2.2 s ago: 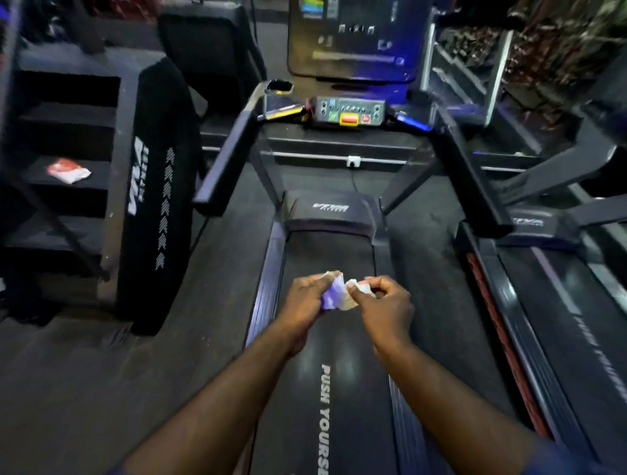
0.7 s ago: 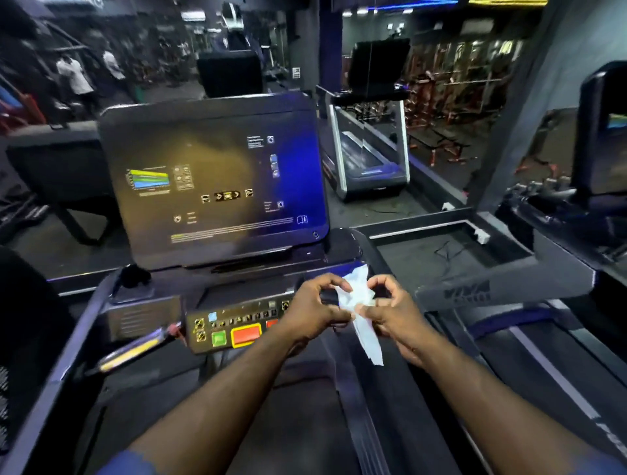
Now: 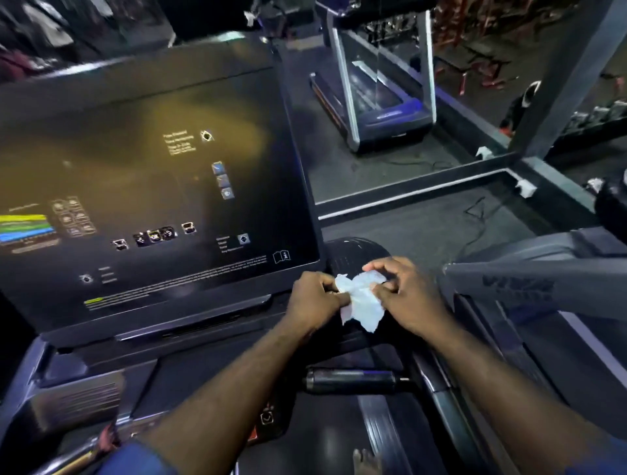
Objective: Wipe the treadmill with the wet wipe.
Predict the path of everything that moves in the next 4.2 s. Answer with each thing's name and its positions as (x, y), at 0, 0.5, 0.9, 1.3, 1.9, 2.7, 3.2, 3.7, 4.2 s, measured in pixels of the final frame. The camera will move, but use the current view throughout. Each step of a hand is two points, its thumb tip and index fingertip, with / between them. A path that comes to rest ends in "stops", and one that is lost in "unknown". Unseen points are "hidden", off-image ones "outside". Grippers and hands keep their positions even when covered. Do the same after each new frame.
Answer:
white wet wipe: (362, 299) (352, 295) (343, 306) (344, 242) (345, 252) (347, 262) (345, 249) (359, 256) (352, 247)
left hand: (346, 300)/(344, 299) (349, 283)/(348, 289) (336, 285)/(335, 293) (321, 315)/(316, 314) (315, 329)/(314, 319) (303, 328)/(315, 318) stops
right hand: (376, 292)/(364, 273) (354, 306)/(357, 283) (344, 301)/(348, 290) (364, 255)/(352, 244) (328, 283)/(328, 261) (343, 272)/(340, 270) (333, 273)/(338, 249) (355, 271)/(350, 259) (347, 261)/(348, 245)

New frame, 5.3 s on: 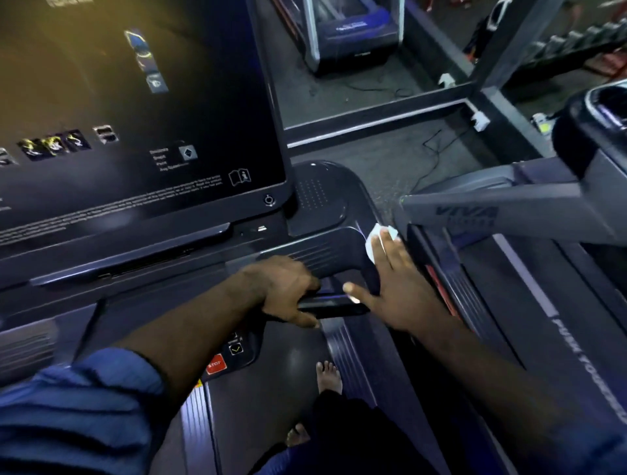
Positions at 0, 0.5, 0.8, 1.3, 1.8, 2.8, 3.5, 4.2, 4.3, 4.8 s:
white wet wipe: (379, 240) (383, 260) (384, 275) (347, 244) (295, 267) (305, 276) (266, 266) (349, 239) (361, 261) (354, 298)
left hand: (317, 324)/(302, 292) (322, 324)/(300, 298) (327, 332)/(300, 303) (328, 325)/(293, 296) (248, 278)/(240, 267) (243, 273)/(238, 277) (245, 271)/(240, 270) (275, 288)/(258, 268) (289, 333)/(270, 288) (281, 339)/(274, 289)
right hand: (346, 287)/(377, 234) (349, 306)/(386, 253) (358, 322)/(383, 266) (353, 270)/(332, 239) (315, 290)/(288, 277) (301, 270)/(288, 268) (280, 269)/(269, 268) (356, 258)/(349, 255) (382, 284)/(377, 280) (360, 314)/(351, 293)

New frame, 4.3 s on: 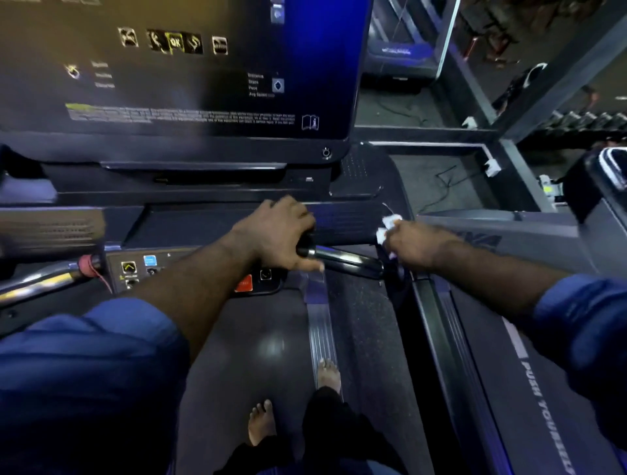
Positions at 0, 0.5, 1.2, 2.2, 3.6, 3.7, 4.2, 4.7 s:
white wet wipe: (388, 230) (376, 259) (329, 246) (349, 255) (381, 262) (375, 263) (386, 275) (365, 253)
left hand: (319, 267)/(303, 231) (306, 276)/(306, 234) (305, 271)/(316, 216) (304, 273)/(314, 232) (301, 284)/(327, 225) (302, 283)/(327, 225) (303, 280)/(326, 224) (303, 276)/(325, 221)
right hand: (402, 254)/(397, 251) (379, 272)/(374, 254) (293, 269)/(311, 241) (327, 264)/(358, 263) (396, 263)/(387, 253) (379, 268)/(380, 256) (365, 244)/(376, 265) (341, 255)/(359, 249)

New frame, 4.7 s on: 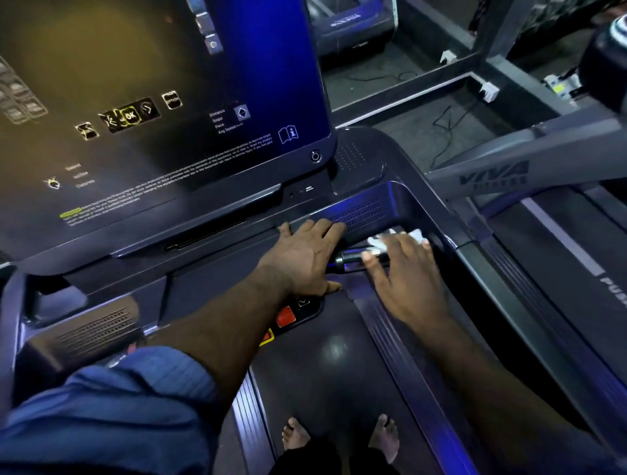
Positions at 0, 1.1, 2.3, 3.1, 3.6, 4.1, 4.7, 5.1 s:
white wet wipe: (394, 241) (416, 218) (489, 256) outside outside outside outside outside
left hand: (340, 288)/(341, 225) (379, 285)/(358, 220) (428, 280)/(475, 225) (492, 342)/(522, 299) (542, 402)/(564, 352) outside outside/(591, 404) (610, 372)/(585, 338)
right hand: (371, 254)/(385, 239) (443, 222)/(430, 211) (407, 261)/(479, 245) (585, 434)/outside outside outside outside unknown

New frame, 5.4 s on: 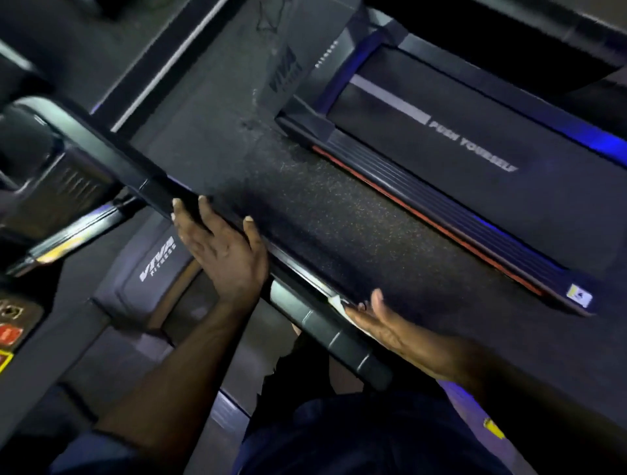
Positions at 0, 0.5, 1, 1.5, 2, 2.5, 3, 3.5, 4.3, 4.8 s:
white wet wipe: (316, 284) (275, 252) (243, 232) (188, 191) (171, 196) (151, 226) (181, 250) (231, 293) (296, 336) (333, 360)

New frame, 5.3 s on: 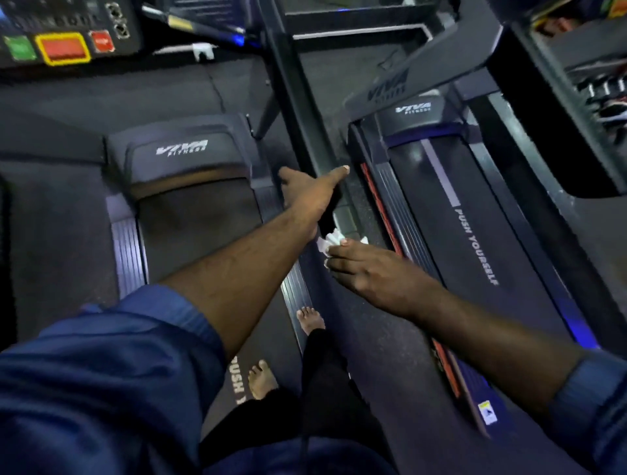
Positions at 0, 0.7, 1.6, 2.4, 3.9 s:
white wet wipe: (335, 243) (336, 256) hidden hidden outside
left hand: (348, 162)/(300, 175) (353, 175)/(306, 176) (335, 104)/(300, 130) (315, 80)/(287, 90) outside
right hand: (347, 269)/(336, 261) (415, 244)/(348, 232) (373, 135)/(323, 185) (332, 39)/(292, 99) outside

